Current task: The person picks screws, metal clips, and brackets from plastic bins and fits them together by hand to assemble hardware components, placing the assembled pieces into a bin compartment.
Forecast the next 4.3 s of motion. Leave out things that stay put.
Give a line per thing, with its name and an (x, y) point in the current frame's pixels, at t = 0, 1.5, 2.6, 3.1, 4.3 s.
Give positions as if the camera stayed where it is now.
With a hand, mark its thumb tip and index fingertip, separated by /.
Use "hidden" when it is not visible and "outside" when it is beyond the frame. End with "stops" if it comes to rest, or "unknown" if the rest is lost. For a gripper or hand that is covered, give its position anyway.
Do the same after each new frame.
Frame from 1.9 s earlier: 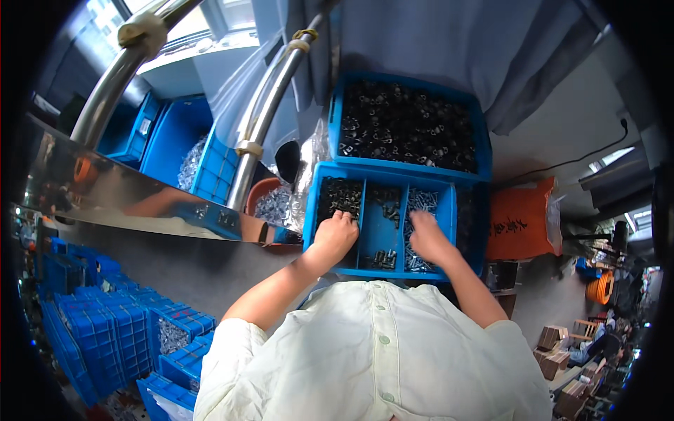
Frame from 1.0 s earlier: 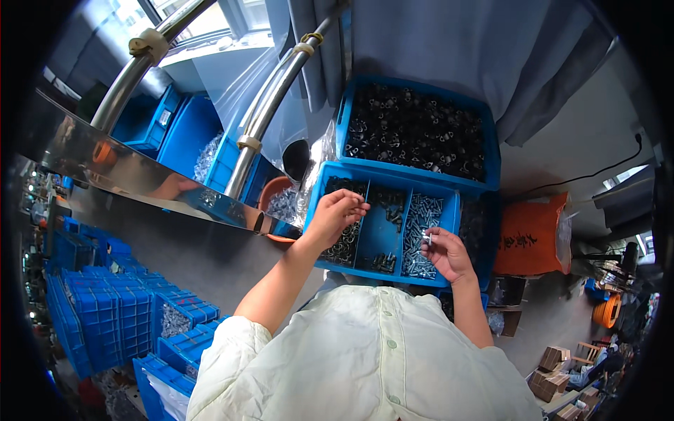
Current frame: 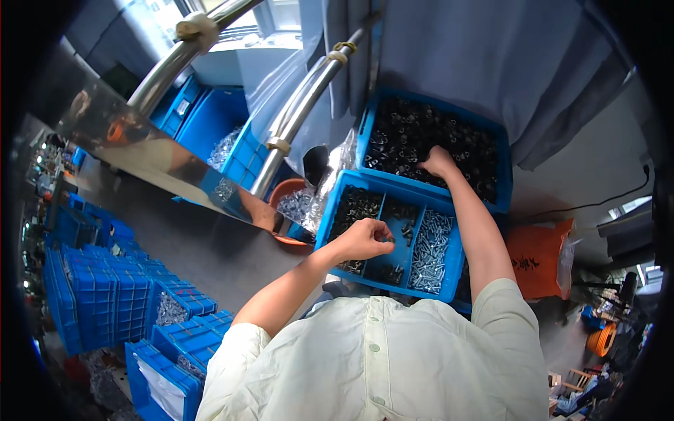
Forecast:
left hand: (392, 248)/(389, 240) (341, 213)/(348, 209) (362, 239)/(361, 235) (362, 232)/(356, 243) (394, 212)/(390, 215)
right hand: (420, 161)/(430, 164) (332, 136)/(322, 148) (425, 251)/(425, 240) (450, 184)/(449, 201) (461, 197)/(459, 208)

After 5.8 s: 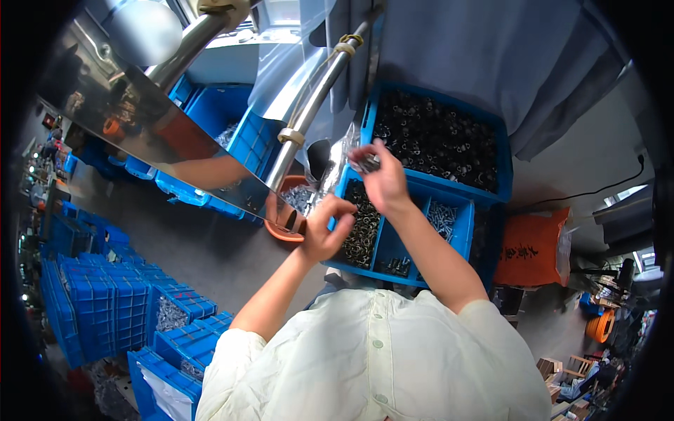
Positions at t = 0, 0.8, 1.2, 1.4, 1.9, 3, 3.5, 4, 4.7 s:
handful of screws and black brackets: hidden hidden (429, 235) (445, 242) hidden (422, 248) (403, 209) hidden hidden
left hand: (353, 217)/(357, 211) (358, 235)/(361, 232) (366, 231)/(364, 232) (374, 221)/(374, 224) (404, 209)/(401, 206) (418, 249)/(428, 245) (355, 243)/(356, 235) (349, 219)/(355, 211) (243, 88)/(240, 55)
right hand: (379, 143)/(363, 150) (430, 249)/(427, 235) (430, 240)/(430, 236) (445, 232)/(441, 230) (429, 246)/(429, 243) (428, 231)/(420, 230) (414, 185)/(401, 190) (380, 136)/(359, 137) (427, 252)/(426, 240)

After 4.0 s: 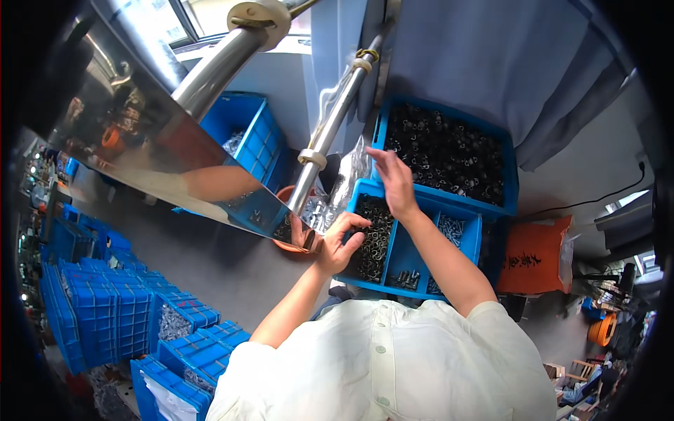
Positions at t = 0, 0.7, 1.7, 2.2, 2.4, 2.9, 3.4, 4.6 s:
clear plastic film tube: (329, 105) (329, 105) (284, 112) (312, 104) stops
left hand: (363, 235)/(368, 226) (265, 107)/(259, 70) (238, 143)/(244, 150) (377, 255)/(377, 251) (363, 243)/(367, 236) (363, 247)/(363, 246) (376, 244)/(374, 240) (409, 234)/(406, 233)
right hand: (393, 152)/(372, 151) (435, 264)/(434, 253) (447, 247)/(443, 247) (429, 259)/(434, 257) (438, 257)/(439, 254) (445, 172)/(446, 171) (442, 183)/(445, 185) (450, 178)/(460, 174)

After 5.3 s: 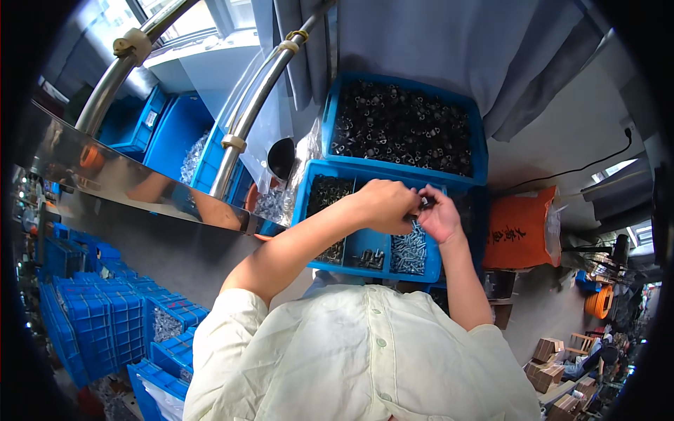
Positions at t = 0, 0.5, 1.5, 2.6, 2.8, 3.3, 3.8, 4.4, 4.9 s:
handful of screws and black brackets: (423, 203) (401, 220) hidden hidden hidden hidden hidden hidden hidden
handful of screws and black brackets: hidden hidden hidden (430, 227) (413, 219) hidden hidden (408, 231) (392, 226)
left hand: (403, 227)/(404, 213) (371, 233)/(378, 224) (333, 231)/(335, 227) (365, 252)/(362, 252) (366, 254)/(361, 254) (368, 254)/(363, 256) (364, 254)/(361, 254) (400, 234)/(407, 229) (342, 237)/(350, 230)
right hand: (429, 184)/(424, 189) (406, 204)/(399, 205) (409, 228)/(406, 218) (429, 214)/(427, 214) (407, 191)/(407, 204) (409, 105)/(423, 108) (412, 138)/(413, 150) (399, 209)/(391, 209) (391, 210)/(384, 210)

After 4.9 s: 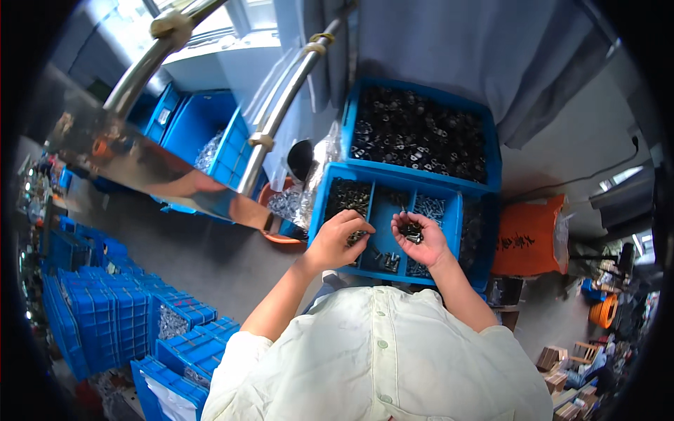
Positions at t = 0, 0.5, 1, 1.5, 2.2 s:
left hand: (364, 239)/(372, 233) (327, 212)/(337, 208) (356, 237)/(361, 230) (357, 236)/(356, 231) (385, 245)/(385, 236)
right hand: (410, 215)/(403, 215) (316, 131)/(314, 134) (426, 228)/(426, 215) (420, 244)/(418, 237) (446, 200)/(448, 217)

